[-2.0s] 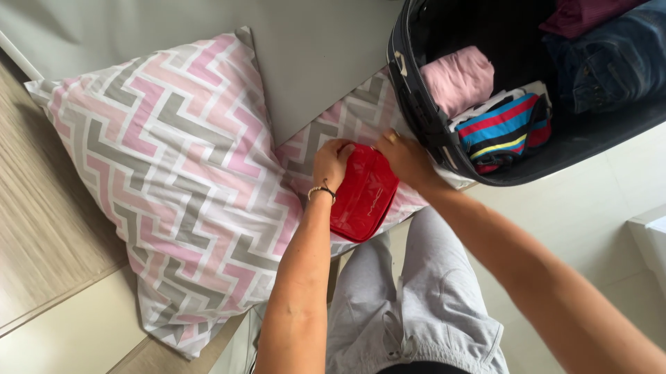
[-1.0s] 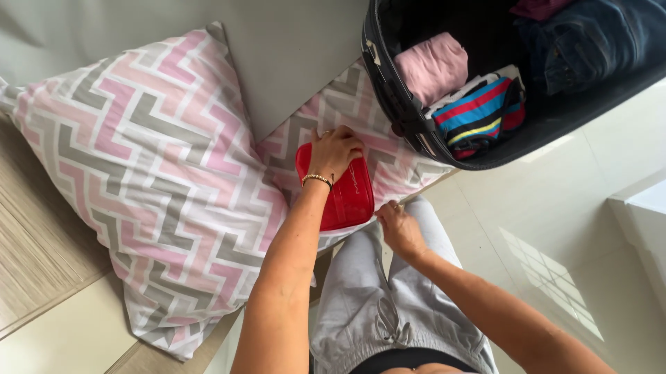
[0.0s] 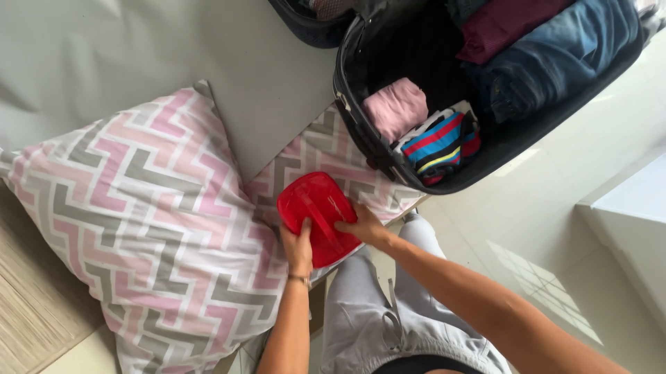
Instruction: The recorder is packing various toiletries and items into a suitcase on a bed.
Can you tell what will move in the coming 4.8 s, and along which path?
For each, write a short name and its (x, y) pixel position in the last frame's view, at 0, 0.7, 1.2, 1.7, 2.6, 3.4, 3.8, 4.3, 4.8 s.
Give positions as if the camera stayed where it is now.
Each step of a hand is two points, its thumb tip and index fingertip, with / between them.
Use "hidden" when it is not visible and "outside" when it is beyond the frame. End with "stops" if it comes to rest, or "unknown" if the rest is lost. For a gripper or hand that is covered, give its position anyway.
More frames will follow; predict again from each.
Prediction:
red toiletry bag: (319, 218) outside (468, 2) outside (473, 1) (473, 1) hidden hidden hidden
left hand: (309, 220)/(294, 213) outside (462, 1)/outside outside/(428, 2) (555, 27)/outside outside outside outside outside
right hand: (336, 225)/(339, 201) outside outside (466, 5)/outside (564, 32)/outside outside outside outside outside

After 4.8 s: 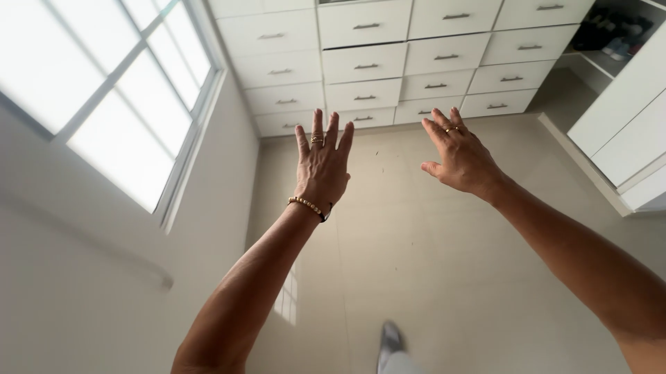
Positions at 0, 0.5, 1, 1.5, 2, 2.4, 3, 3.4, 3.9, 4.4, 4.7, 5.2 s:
exfoliating cream pump bottle: hidden hidden hidden hidden outside outside outside outside (268, 131) outside outside hidden
left hand: (344, 174)/(349, 124) (362, 125)/(367, 81) (369, 124)/(373, 85) (378, 108)/(386, 69) (370, 25)/outside outside outside (331, 3)/outside (271, 157)/(270, 133) outside outside unknown
right hand: (423, 168)/(427, 121) (416, 120)/(418, 84) (414, 120)/(413, 91) (410, 102)/(411, 74) (386, 2)/outside outside outside outside (301, 147)/(272, 98) (337, 358)/outside outside unknown

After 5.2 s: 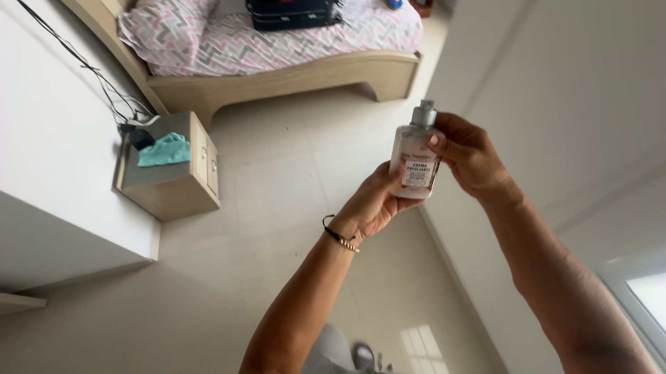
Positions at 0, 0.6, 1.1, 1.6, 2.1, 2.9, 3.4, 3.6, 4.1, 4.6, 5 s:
exfoliating cream pump bottle: (415, 160) (346, 59) (333, 26) (307, 1) outside (266, 25) (268, 26) stops
rolled pink garment: hidden hidden (267, 1) (267, 1) (267, 1) (267, 1) (274, 4) (277, 11) outside outside (298, 9)
left hand: (391, 155)/(419, 163) (331, 42)/(332, 43) (323, 1)/(322, 1) outside outside (265, 1)/outside outside outside (277, 7)/(269, 3) (293, 14)/(295, 16) (291, 10)/(291, 10)
right hand: (433, 134)/(422, 119) (337, 16)/(338, 17) outside outside outside outside (267, 10)/(271, 9) (269, 16)/(273, 16) outside outside (295, 6)/(305, 2)

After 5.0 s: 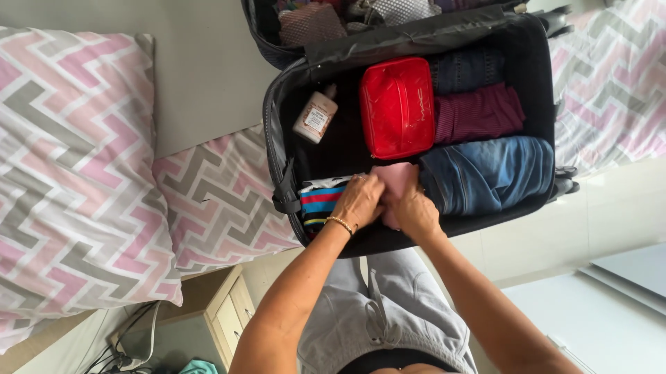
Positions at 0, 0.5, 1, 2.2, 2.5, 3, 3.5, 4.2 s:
exfoliating cream pump bottle: (315, 116) (311, 112) (301, 129) (324, 117) (318, 118) (370, 185) hidden hidden
left hand: (380, 212)/(378, 193) (318, 145)/(315, 116) (319, 159)/(278, 136) (321, 157)/(310, 121) (330, 163)/(309, 123) (522, 298)/(583, 272) outside outside
right hand: (390, 199)/(420, 170) (340, 160)/(340, 146) (295, 141)/(312, 111) (336, 143)/(329, 126) (339, 153)/(330, 128) (525, 299)/(590, 288) outside outside

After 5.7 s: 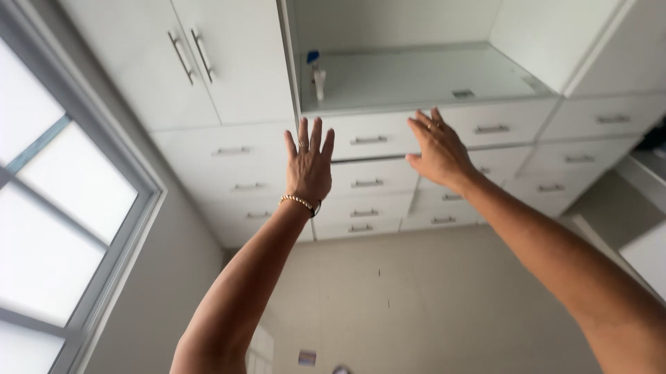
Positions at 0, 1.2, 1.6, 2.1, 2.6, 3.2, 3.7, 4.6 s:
white and pink Rexona tube: (319, 84) (271, 13) (224, 38) (216, 151) (255, 330) outside outside hidden
left hand: (317, 158)/(331, 125) (296, 45)/(257, 24) (229, 73)/(250, 45) (246, 185)/(260, 158) (285, 355)/(292, 302) outside outside unknown
right hand: (410, 151)/(412, 113) outside (211, 21)/(216, 32) (210, 149)/(195, 153) (255, 324)/(232, 336) outside outside unknown

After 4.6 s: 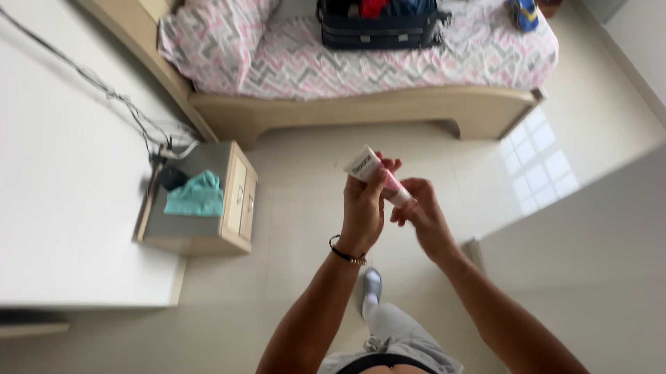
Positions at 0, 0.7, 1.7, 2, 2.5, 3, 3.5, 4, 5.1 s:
white and pink Rexona tube: (380, 178) (369, 34) outside (336, 3) (338, 1) (339, 2) outside hidden hidden
left hand: (383, 172)/(382, 156) (371, 36)/(377, 31) outside (339, 19)/(333, 25) (339, 23)/(337, 29) (347, 22)/(336, 22) outside (477, 51)/(535, 29) outside
right hand: (424, 190)/(395, 192) (386, 55)/(377, 76) outside (339, 13)/(340, 12) (338, 15)/(339, 7) (338, 25)/(339, 20) outside (482, 72)/(526, 50) outside

